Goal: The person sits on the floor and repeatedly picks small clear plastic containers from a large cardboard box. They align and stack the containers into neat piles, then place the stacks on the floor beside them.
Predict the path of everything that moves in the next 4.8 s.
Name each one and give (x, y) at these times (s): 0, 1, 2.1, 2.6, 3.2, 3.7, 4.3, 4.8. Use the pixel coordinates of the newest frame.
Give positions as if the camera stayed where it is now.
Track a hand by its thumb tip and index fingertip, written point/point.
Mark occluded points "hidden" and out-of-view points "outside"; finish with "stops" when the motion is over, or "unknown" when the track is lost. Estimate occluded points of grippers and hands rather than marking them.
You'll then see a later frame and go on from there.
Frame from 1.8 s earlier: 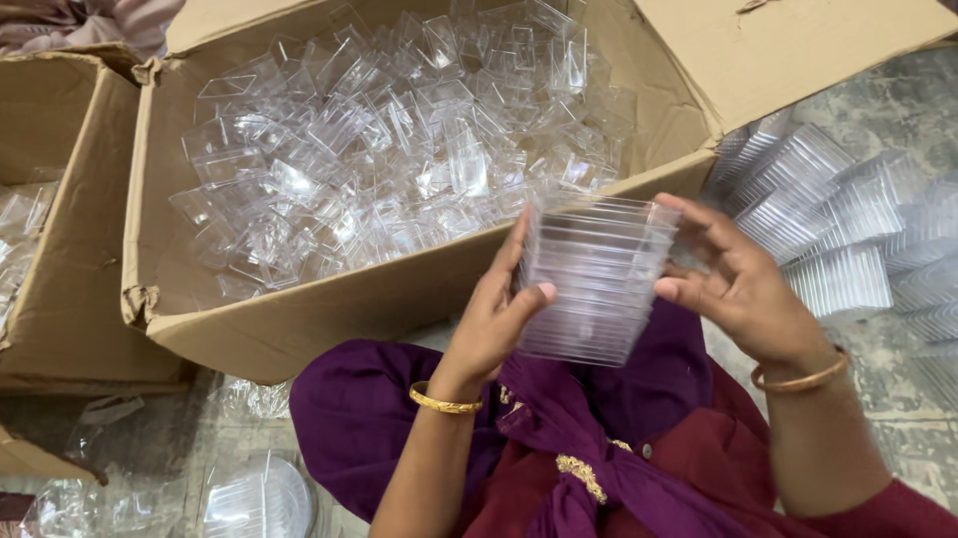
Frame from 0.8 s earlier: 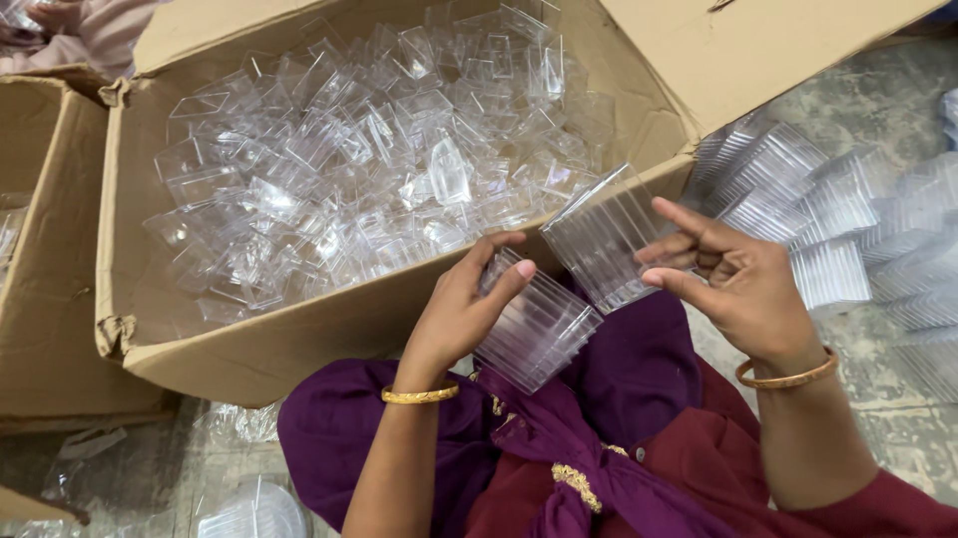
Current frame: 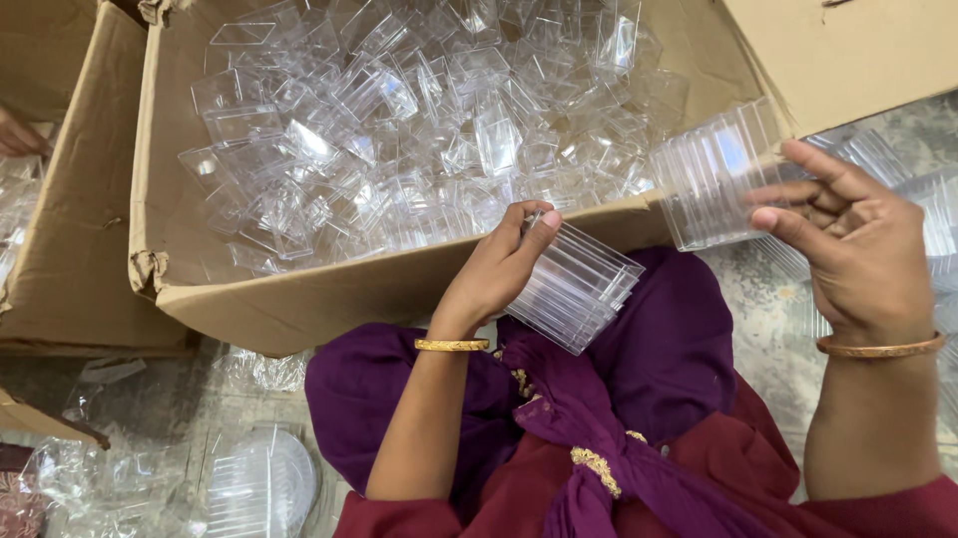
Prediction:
stack of clear plastic containers: (572, 287) (524, 360) (757, 380) hidden hidden hidden hidden hidden
tall stack of clear plastic containers: hidden hidden hidden hidden hidden (479, 302) (519, 348) (458, 333)
left hand: (551, 218)/(548, 212) (494, 327)/(484, 286) (725, 305)/(705, 250) unknown
right hand: (763, 216)/(787, 152) (625, 187)/(624, 174) (758, 366)/(808, 343) (785, 311)/(831, 305) (691, 167)/(689, 136) (568, 182)/(563, 135) (529, 261)/(511, 272) (451, 191)/(445, 166)

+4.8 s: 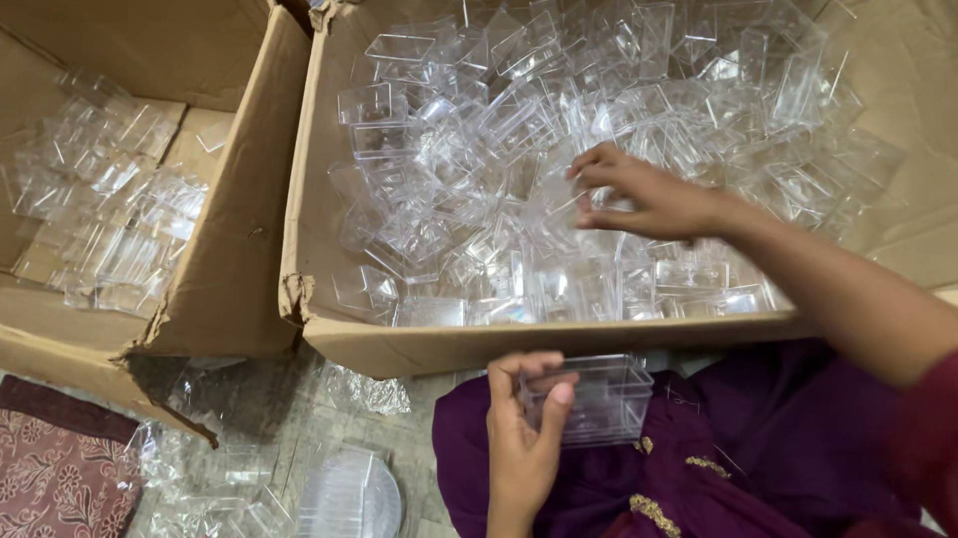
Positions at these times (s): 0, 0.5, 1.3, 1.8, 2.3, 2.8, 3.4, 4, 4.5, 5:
tall stack of clear plastic containers: (587, 400) (609, 388) (638, 216) (594, 209) (640, 204) (605, 147) (624, 233) (563, 130) (663, 110) (900, 207)
small clear plastic container: hidden hidden hidden (733, 78) (664, 105) hidden hidden hidden hidden hidden
small clear plastic container: hidden hidden hidden hidden hidden (714, 98) (660, 172) hidden hidden hidden
left hand: (563, 384)/(538, 362) (554, 370)/(557, 340) (633, 159)/(612, 105) (601, 168)/(575, 158) (628, 151)/(605, 126) (579, 78)/(568, 65) (634, 166)/(644, 131) (521, 84)/(506, 78) (616, 101)/(598, 77) (587, 160)/(597, 105)
right hand: (585, 235)/(577, 205) (562, 258)/(565, 291) (627, 148)/(594, 146) (692, 104)/(724, 48) (692, 110)/(727, 68) (706, 171)/(691, 142) (690, 202)/(669, 198) (765, 188)/(799, 118) (705, 172)/(720, 103) (844, 251)/(891, 243)

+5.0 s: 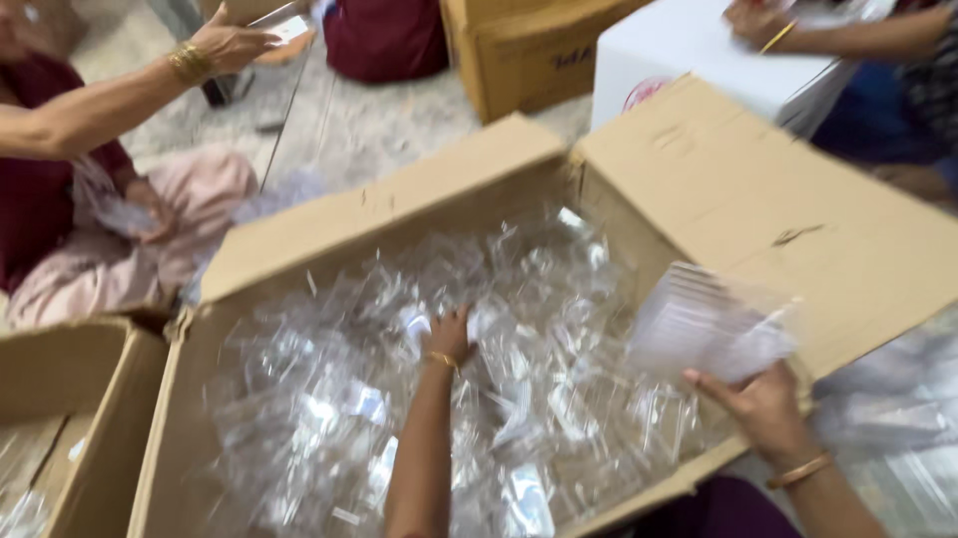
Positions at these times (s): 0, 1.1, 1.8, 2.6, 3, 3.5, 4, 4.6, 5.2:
tall stack of clear plastic containers: (707, 329) (594, 375) (575, 424) (574, 452) outside (691, 433) (609, 399) (659, 397) (677, 391)
small clear plastic container: hidden (427, 499) outside hidden hidden hidden hidden hidden hidden
left hand: (475, 344)/(467, 300) (470, 510)/(391, 448) outside/(456, 472) outside/(468, 451) outside/(519, 530) (265, 416)/(208, 428) (471, 530)/(466, 485) (443, 374)/(430, 358) (434, 484)/(395, 409)
right hand: (689, 375)/(718, 357) (602, 449)/(597, 378) (568, 501)/(563, 446) outside/(575, 441) outside/(597, 537) (684, 515)/(681, 486) (603, 474)/(606, 419) (657, 479)/(660, 434) (673, 473)/(684, 407)

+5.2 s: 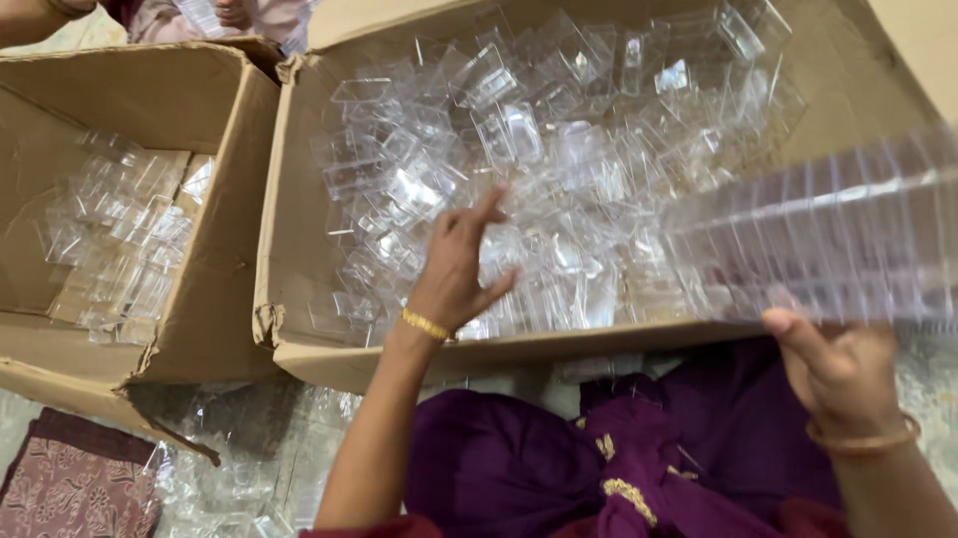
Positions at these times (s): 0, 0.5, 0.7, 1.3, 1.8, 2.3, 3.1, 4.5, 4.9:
tall stack of clear plastic containers: (816, 239) (728, 303) (743, 303) (791, 308) (813, 286) (745, 339) (432, 182) (480, 221) (531, 213)
small clear plastic container: hidden hidden hidden (598, 260) (638, 317) hidden hidden hidden hidden
small clear plastic container: hidden hidden hidden hidden hidden hidden (591, 151) outside (549, 106)
left hand: (512, 275)/(496, 191) (635, 385)/(613, 293) (580, 330)/(562, 234) (594, 302)/(560, 239) (652, 365)/(599, 301) (655, 423)/(572, 318) (412, 219)/(402, 187) (423, 226)/(425, 197) (449, 221)/(458, 172)
right hand: (769, 316)/(813, 259) (706, 390)/(701, 347) (708, 381)/(711, 347) (751, 373)/(759, 366) (755, 352)/(791, 318) (705, 430)/(706, 399) (601, 175)/(602, 171) (570, 2)/(574, 11) (592, 145)/(550, 136)

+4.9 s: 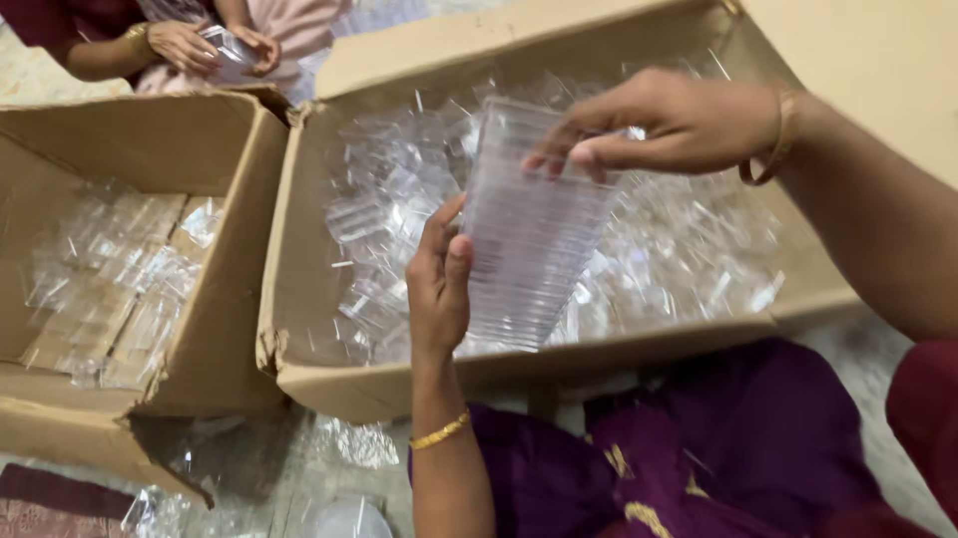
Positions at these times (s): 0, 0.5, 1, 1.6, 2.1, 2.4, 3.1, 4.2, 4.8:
tall stack of clear plastic containers: (531, 232) (648, 296) (701, 298) (704, 353) (730, 410) (775, 390) (745, 412) (751, 411) (669, 410)
stack of clear plastic containers: hidden hidden hidden hidden (601, 224) (581, 402) hidden hidden hidden
left hand: (457, 242)/(461, 202) (554, 289)/(584, 259) (626, 342)/(610, 282) (669, 311)/(581, 210) (596, 289)/(511, 217) (560, 350)/(549, 326) (696, 417)/(668, 338) (703, 438)/(678, 353) (640, 418)/(613, 343)
right hand: (585, 167)/(546, 164) (866, 274)/(812, 223) (735, 444)/(740, 306) (770, 459)/(792, 309) (802, 463)/(795, 322) (831, 447)/(874, 303) (856, 348)/(813, 300) (838, 350)/(837, 332) (924, 315)/(888, 272)

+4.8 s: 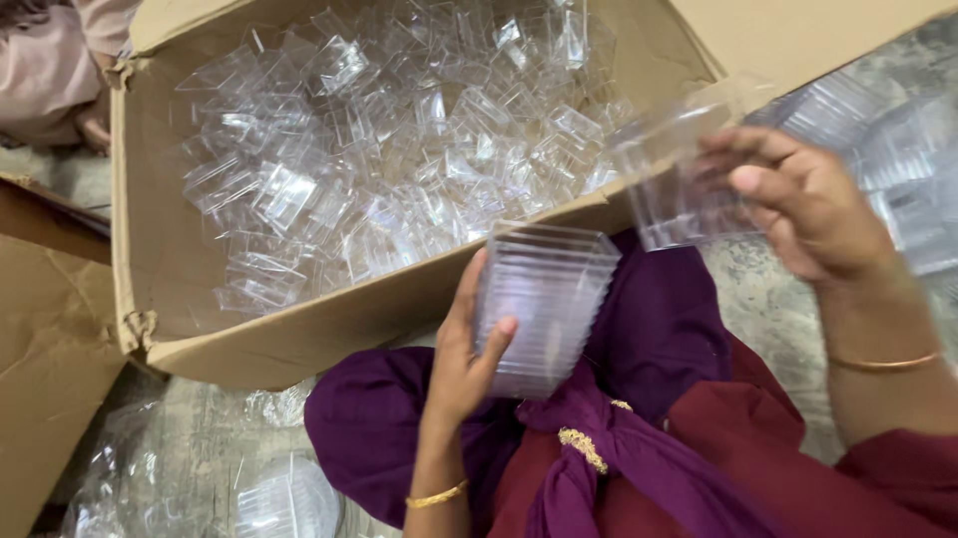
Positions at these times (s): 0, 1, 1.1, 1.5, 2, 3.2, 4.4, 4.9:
stack of clear plastic containers: hidden hidden hidden (544, 296) (544, 296) (544, 296) (518, 313) (534, 309)
short stack of clear plastic containers: (686, 167) (615, 322) (608, 321) (518, 336) (536, 333) (580, 377) (609, 276) (592, 268)
small clear plastic container: hidden (663, 257) (658, 259) (690, 246) (609, 395) (591, 413) hidden hidden
left hand: (513, 324)/(483, 259) (604, 305)/(565, 203) (590, 314)/(542, 210) (505, 315)/(483, 240) (550, 329)/(508, 238) (592, 393)/(558, 301) (467, 336)/(448, 316) (510, 352)/(474, 311)
right hand: (734, 176)/(713, 143) (681, 279)/(665, 240) (673, 286)/(659, 249) (688, 277)/(659, 234) (617, 427)/(573, 355) (606, 406)/(589, 350) (610, 298)/(621, 255) (611, 288)/(593, 224)

